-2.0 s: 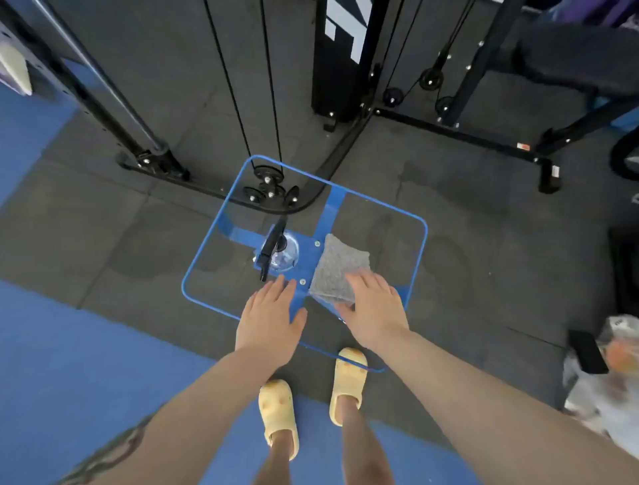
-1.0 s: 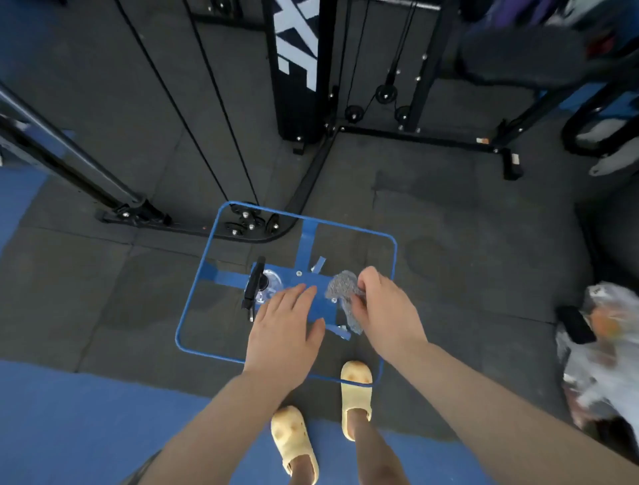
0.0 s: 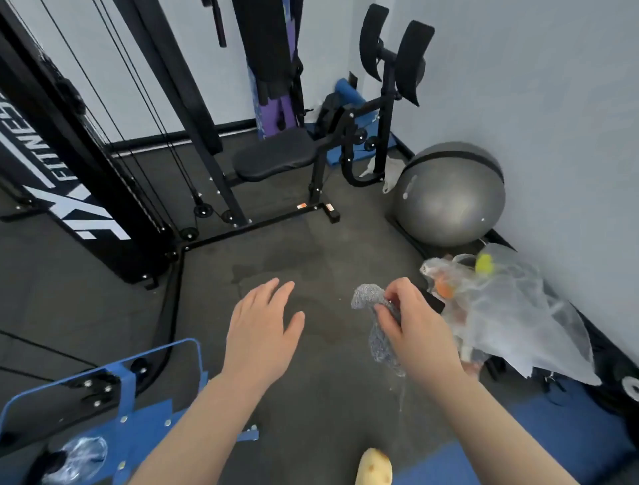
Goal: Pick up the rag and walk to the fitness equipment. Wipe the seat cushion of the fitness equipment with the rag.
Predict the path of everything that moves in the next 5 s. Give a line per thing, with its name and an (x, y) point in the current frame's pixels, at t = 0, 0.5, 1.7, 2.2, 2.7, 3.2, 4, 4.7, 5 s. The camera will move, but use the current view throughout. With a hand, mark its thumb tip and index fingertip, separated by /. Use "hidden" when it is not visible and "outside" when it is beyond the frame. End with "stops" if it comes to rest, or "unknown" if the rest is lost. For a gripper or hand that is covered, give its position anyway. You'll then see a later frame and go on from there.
small gray rag: (377, 320) (403, 180) (370, 73) (344, 72) (322, 84) (308, 124) (298, 143) (298, 151) (292, 150)
left hand: (300, 307)/(291, 274) (345, 199)/(330, 181) (342, 91)/(326, 85) (318, 83)/(305, 79) (304, 96)/(291, 95) (294, 135)/(284, 135) (291, 153)/(278, 155) stops
right hand: (378, 303)/(391, 306) (402, 168)/(413, 167) (368, 64)/(373, 63) (341, 66)/(346, 65) (319, 82)/(320, 80) (307, 121)/(305, 121) (305, 145)/(301, 142) (307, 153)/(300, 151) (296, 150)/(294, 151)

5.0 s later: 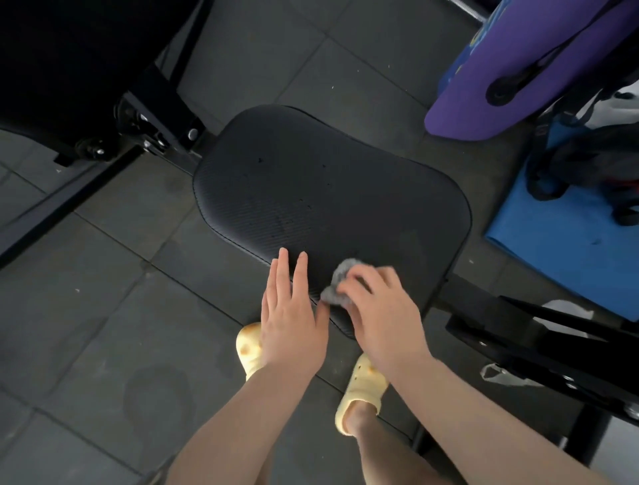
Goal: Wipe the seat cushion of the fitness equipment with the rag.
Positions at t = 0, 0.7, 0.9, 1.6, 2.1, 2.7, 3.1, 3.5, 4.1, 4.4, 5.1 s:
small gray rag: (342, 280) (396, 238) (387, 264) (339, 254) (372, 251) (406, 247) (435, 221) (433, 193) (329, 243) (356, 196) (342, 190)
left hand: (324, 294)/(301, 250) (322, 286)/(301, 251) (323, 287)/(302, 253) (305, 292)/(286, 254) (303, 288)/(284, 253) (328, 271)/(322, 237) (350, 270)/(343, 237) (351, 269)/(340, 236) (320, 270)/(298, 236) (308, 268)/(288, 235) (294, 270)/(270, 238)
right hand: (350, 297)/(345, 289) (371, 266)/(374, 238) (370, 307)/(363, 277) (339, 283)/(321, 255) (377, 277)/(365, 247) (400, 271)/(403, 241) (425, 242)/(433, 215) (421, 210)/(428, 186) (338, 264)/(321, 236) (353, 216)/(356, 190) (353, 200)/(340, 176)

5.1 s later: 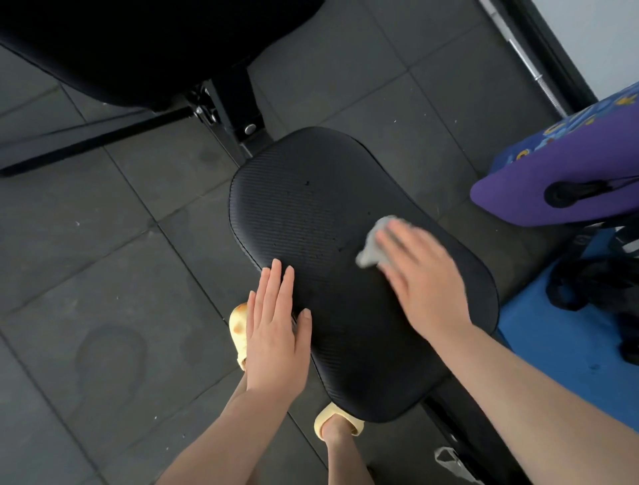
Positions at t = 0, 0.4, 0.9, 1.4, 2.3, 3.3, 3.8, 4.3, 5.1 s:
small gray rag: (377, 244) (368, 237) (347, 228) (325, 252) (262, 206) (270, 153) (371, 165) (250, 182) (288, 151)
left hand: (300, 308)/(288, 266) (297, 307)/(279, 267) (275, 280)/(260, 245) (266, 283)/(254, 250) (248, 251)/(230, 222) (266, 256)/(248, 226) (292, 251)/(270, 212) (274, 268)/(252, 229) (280, 251)/(251, 217)
right hand: (385, 259)/(380, 230) (376, 254)/(374, 225) (360, 239)/(353, 209) (324, 269)/(318, 241) (265, 224)/(248, 201) (281, 164)/(273, 158) (364, 165)/(377, 152) (260, 184)/(250, 175) (296, 160)/(285, 144)

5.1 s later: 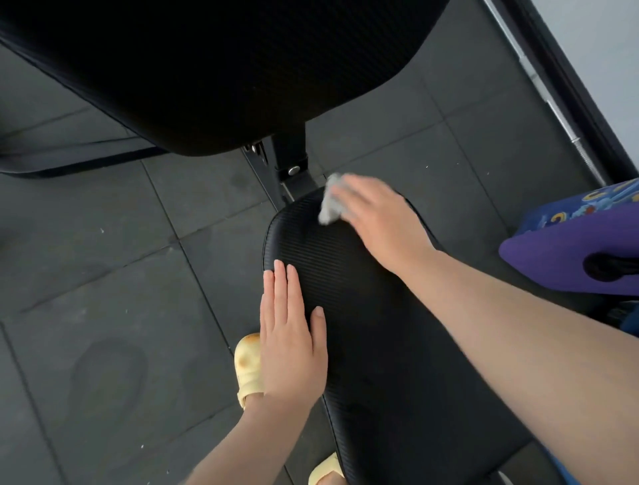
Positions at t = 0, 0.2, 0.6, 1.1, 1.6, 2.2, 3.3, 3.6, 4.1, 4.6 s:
small gray rag: (333, 201) (301, 218) (343, 197) (371, 194) (478, 281) (432, 238) (455, 272) (456, 277) (515, 342) (534, 408)
left hand: (313, 306)/(288, 266) (321, 301)/(287, 267) (329, 305)/(299, 268) (377, 302)/(363, 254) (425, 291)/(408, 251) (421, 294)/(408, 253) (423, 293)/(411, 252) (435, 302)/(429, 261) (471, 362)/(475, 317) (458, 387)/(460, 341)
right hand: (341, 211)/(331, 193) (299, 241)/(289, 217) (342, 215)/(337, 199) (384, 212)/(375, 182) (462, 267)/(454, 286) (433, 222)/(411, 226) (452, 262)/(435, 243) (459, 266)/(446, 242) (516, 328)/(505, 305) (548, 405)/(564, 389)

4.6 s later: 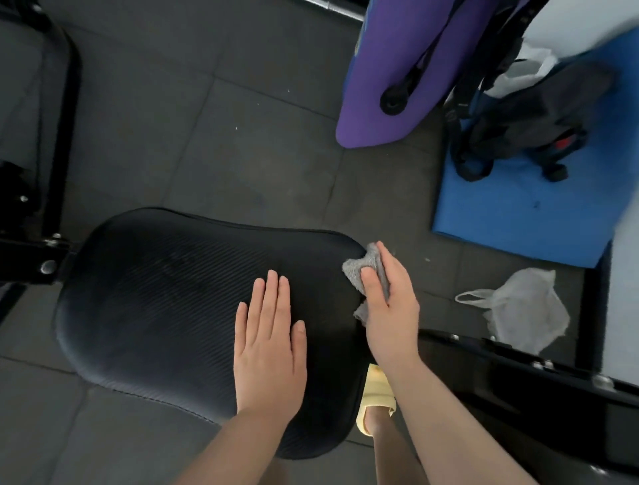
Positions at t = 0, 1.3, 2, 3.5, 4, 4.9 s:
small gray rag: (364, 276) (345, 398) (353, 369) (247, 363) (192, 430) (217, 436)
left hand: (294, 318)/(279, 279) (282, 431)/(264, 372) (260, 424)/(256, 375) (315, 424)/(269, 408) (324, 418)/(296, 386) (324, 428)/(296, 396)
right hand: (367, 267)/(375, 241) (352, 394)/(382, 358) (358, 372)/(387, 341) (259, 365)/(227, 356) (199, 444)/(199, 424) (219, 459)/(231, 419)

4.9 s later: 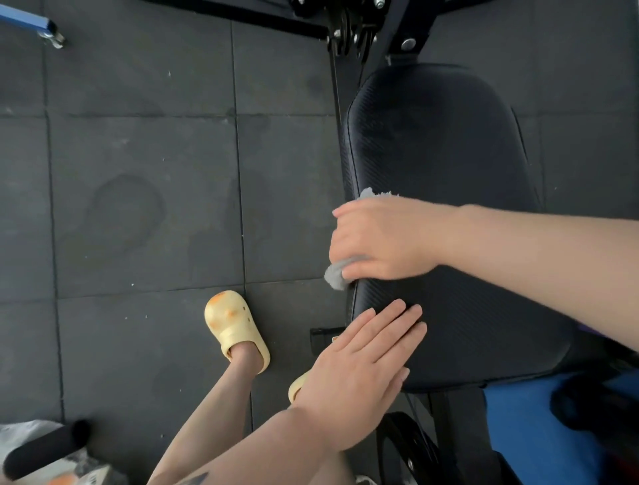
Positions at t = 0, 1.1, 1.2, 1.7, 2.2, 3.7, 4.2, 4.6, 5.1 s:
small gray rag: (346, 256) (338, 202) (340, 196) (345, 96) (403, 170) (471, 238) (420, 189) (416, 149) (419, 116)
left hand: (402, 363)/(417, 321) (381, 260)/(355, 221) (386, 252)/(355, 214) (383, 260)/(354, 220) (382, 258)/(357, 211) (433, 248)/(429, 200) (391, 170)/(399, 121) (390, 156)/(400, 117) (377, 113)/(376, 73)
right hand: (339, 268)/(356, 263) (340, 193)/(343, 194) (340, 191)/(341, 193) (345, 83)/(345, 89) (408, 188)/(390, 162) (454, 272)/(470, 233) (428, 212)/(430, 178) (406, 170)/(405, 146) (410, 138)/(411, 116)

